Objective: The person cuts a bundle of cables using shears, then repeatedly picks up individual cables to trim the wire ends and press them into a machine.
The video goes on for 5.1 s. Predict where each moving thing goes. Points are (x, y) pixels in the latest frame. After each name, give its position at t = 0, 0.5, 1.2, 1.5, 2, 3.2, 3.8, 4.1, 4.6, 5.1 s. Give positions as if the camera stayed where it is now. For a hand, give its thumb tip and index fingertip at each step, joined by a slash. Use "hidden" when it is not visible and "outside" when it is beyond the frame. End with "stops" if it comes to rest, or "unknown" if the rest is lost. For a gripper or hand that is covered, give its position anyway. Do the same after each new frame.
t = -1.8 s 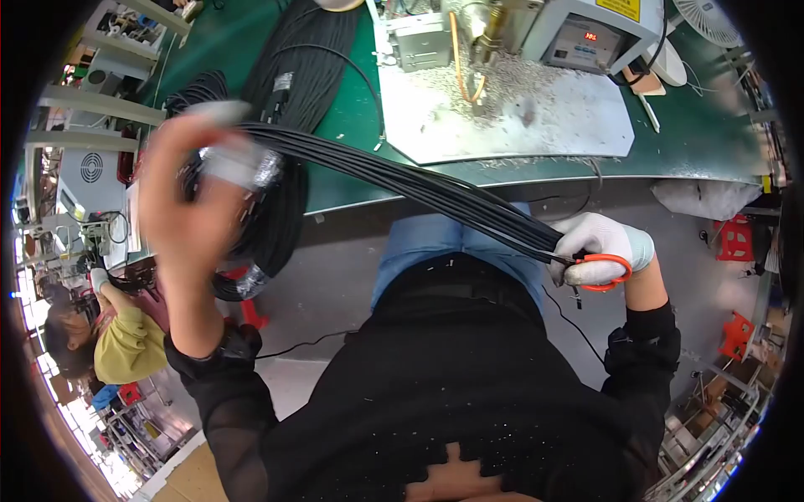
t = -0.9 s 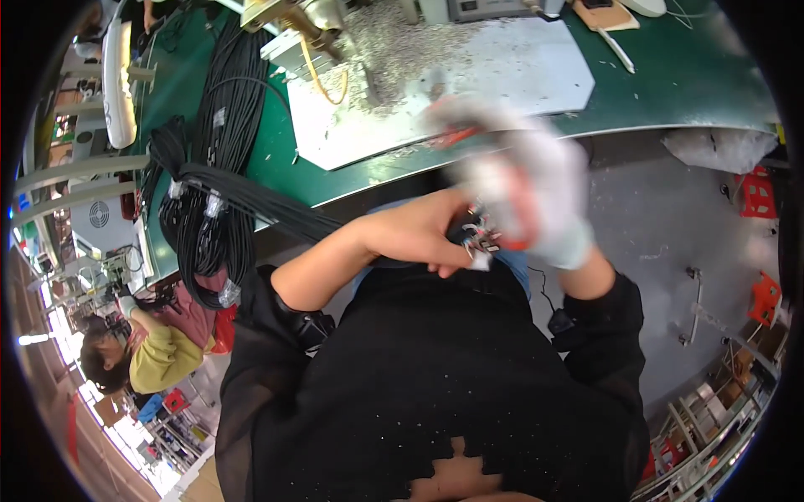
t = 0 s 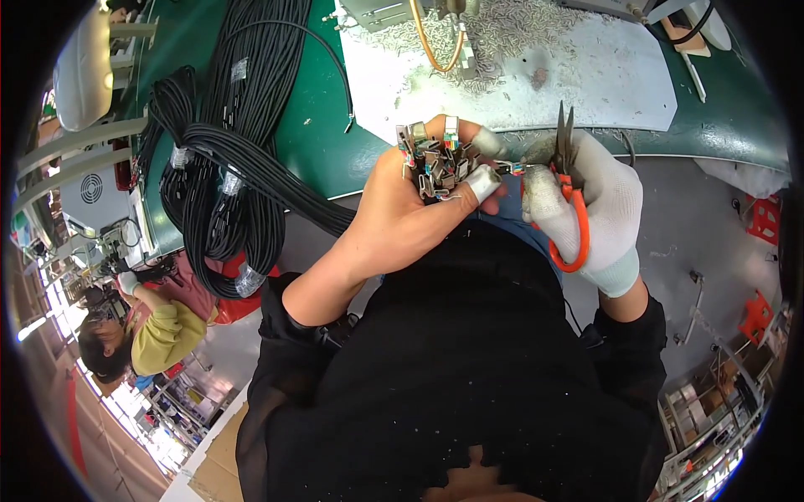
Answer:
orange-handled shears: (568, 191) (595, 233) (581, 232) (570, 241) (576, 240) (564, 155) (515, 45) stops
bundle of black cables with metal connectors: (301, 198) (360, 203) (339, 202) (353, 204) (376, 204) (289, 186) (270, 125) (269, 127) (267, 138) (271, 129)
left hand: (492, 176)/(493, 155) (514, 229)/(537, 218) (522, 194)/(519, 173) (531, 197)/(527, 167) (535, 200)/(544, 157) (422, 90)/(431, 88) (438, 49)/(432, 41) (446, 55)/(431, 39) (438, 61)/(422, 45) (437, 57)/(434, 49)
right hand: (533, 170)/(540, 158) (578, 205)/(576, 242) (574, 205)/(586, 186) (560, 225)/(566, 208) (556, 220)/(562, 199) (535, 139)/(539, 152) (489, 33)/(504, 56) (485, 28)/(504, 61) (481, 31)/(498, 62) (477, 38)/(494, 62)

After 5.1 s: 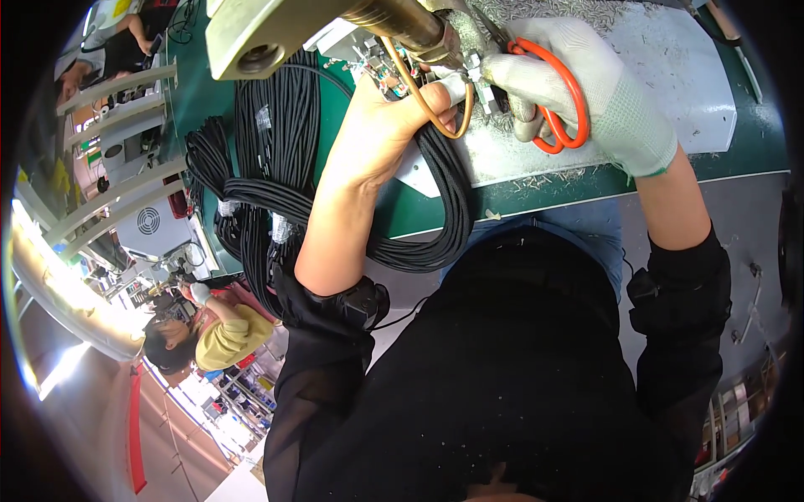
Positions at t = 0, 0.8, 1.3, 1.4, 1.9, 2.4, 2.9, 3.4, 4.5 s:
orange-handled shears: (538, 78) (545, 123) (543, 123) (551, 125) (542, 77) (537, 78) (537, 77) (548, 78) (555, 119)
right hand: (492, 72)/(520, 95) (566, 134)/(548, 87) (553, 128)/(564, 112) (547, 129)/(563, 110) (499, 83)/(496, 63) (513, 105)/(507, 85) (502, 74)/(525, 94) (515, 78)/(524, 86) (530, 154)/(563, 146)

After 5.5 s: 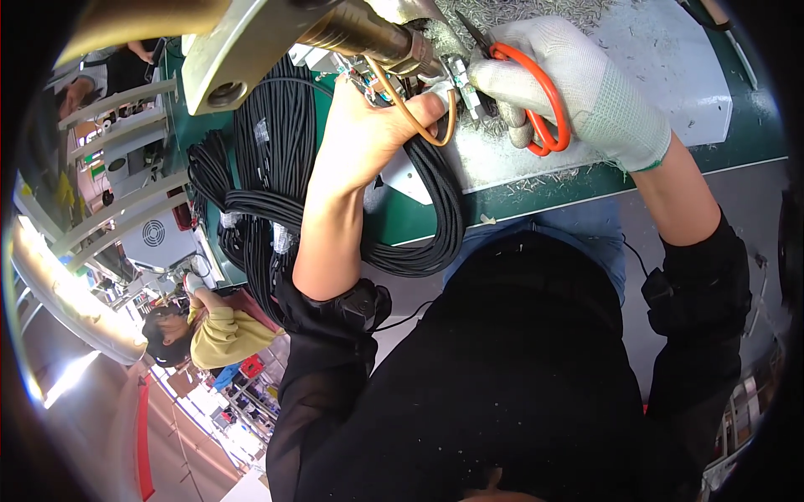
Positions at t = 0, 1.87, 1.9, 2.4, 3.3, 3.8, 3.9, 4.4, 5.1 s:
orange-handled shears: (521, 80) (619, 269) (620, 268) (613, 332) (579, 297) (584, 310) (588, 315) (575, 312) (579, 157)
bundle of black cables with metal connectors: (291, 213) (342, 283) (344, 286) (361, 308) (338, 293) (352, 300) (353, 304) (351, 295) (314, 247)
left hand: (441, 102)/(430, 77) (538, 287)/(535, 260) (541, 291)/(539, 264) (528, 333)/(561, 334) (537, 263)/(518, 240) (542, 271)/(526, 241) (543, 278)/(527, 248) (539, 268)/(516, 243) (419, 121)/(415, 118)
right hand: (466, 73)/(491, 91) (593, 264)/(582, 259) (595, 262)/(584, 258) (590, 317)/(593, 339) (566, 281)/(571, 261) (560, 294)/(565, 272) (560, 299)/(566, 277) (563, 282)/(568, 264) (541, 162)/(550, 178)

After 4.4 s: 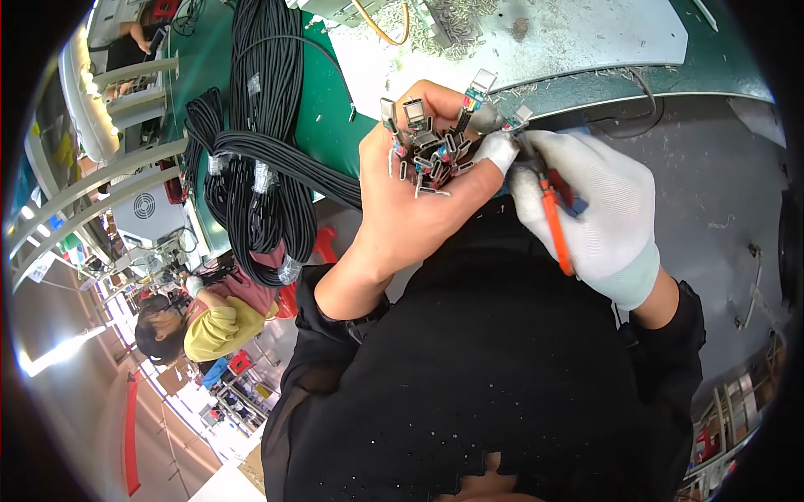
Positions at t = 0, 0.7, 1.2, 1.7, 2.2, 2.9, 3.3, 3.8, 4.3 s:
orange-handled shears: (550, 203) (531, 60) outside (470, 10) (468, 6) (463, 9) (575, 54) (459, 7) (471, 11)
bundle of black cables with metal connectors: (312, 172) (288, 159) (275, 127) (276, 126) (276, 129) (280, 147) (278, 154) (272, 153) (276, 142)
left hand: (502, 149)/(472, 120) (389, 48)/(386, 49) (407, 29)/(401, 32) (409, 35)/(402, 31) (408, 34)/(401, 33) (401, 27)/(402, 35) (386, 73)/(397, 78) (382, 29)/(395, 40) (409, 33)/(403, 35)
right hand: (531, 170)/(533, 149) (494, 64)/(508, 85) (448, 21)/(442, 11) (428, 3)/(457, 27) (426, 2)/(455, 29) (421, 3)/(446, 24) (535, 36)/(545, 60) outside/(450, 21) (438, 31)/(441, 20)

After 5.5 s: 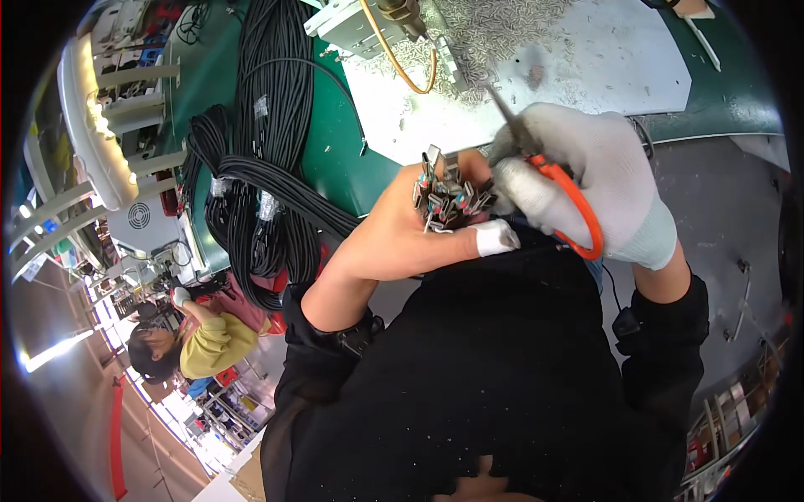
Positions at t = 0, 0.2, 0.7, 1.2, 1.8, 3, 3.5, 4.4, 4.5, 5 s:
orange-handled shears: (548, 173) (580, 191) (593, 245) (546, 226) (545, 228) (492, 58) (489, 60) (517, 181) (543, 171) (592, 257)
bundle of black cables with metal connectors: (309, 203) (319, 213) (337, 216) (314, 208) (324, 215) (285, 154) (292, 159) (306, 196) (306, 195) (318, 207)
left hand: (485, 222)/(490, 191) (508, 212)/(500, 171) (522, 255)/(540, 240) (487, 193)/(480, 160) (497, 189)/(481, 166) (431, 71)/(418, 68) (438, 73)/(412, 76) (484, 198)/(478, 147) (484, 201)/(478, 150) (477, 211)/(507, 197)
right hand: (514, 173)/(506, 152) (547, 192)/(542, 181) (560, 237)/(567, 273) (542, 206)/(545, 181) (521, 216)/(522, 200) (449, 50)/(471, 72) (474, 94)/(463, 72) (501, 164)/(508, 164) (503, 178)/(506, 175) (552, 246)/(551, 227)

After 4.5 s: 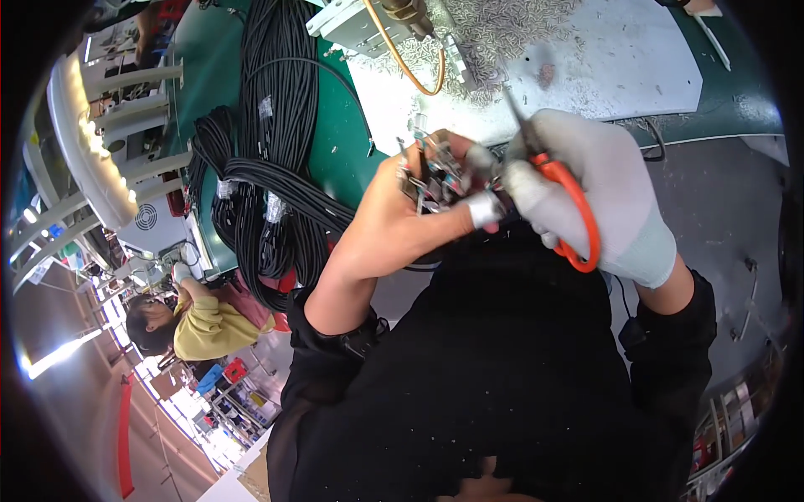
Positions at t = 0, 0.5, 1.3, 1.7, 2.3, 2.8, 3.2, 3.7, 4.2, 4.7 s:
orange-handled shears: (553, 176) (601, 265) (607, 254) (578, 273) (540, 241) (552, 252) (546, 245) (541, 231) (501, 59) (495, 51)
bundle of black cables with metal connectors: (310, 201) (322, 216) (343, 224) (339, 221) (319, 215) (336, 225) (329, 220) (325, 213) (295, 183) (303, 166)
left hand: (492, 205)/(485, 152) (484, 218)/(515, 204) (516, 272)/(542, 249) (504, 291)/(520, 281) (496, 206)/(478, 183) (505, 222)/(498, 188) (501, 213)/(491, 178) (477, 178)/(467, 163) (429, 61)/(423, 65) (442, 66)/(427, 75)
right hand: (511, 183)/(514, 180) (560, 252)/(560, 234) (577, 237)/(578, 267) (541, 270)/(554, 277) (534, 217)/(542, 195) (523, 237)/(527, 219) (517, 228)/(522, 214) (509, 221)/(506, 228) (462, 41)/(494, 73) (459, 48)/(470, 60)

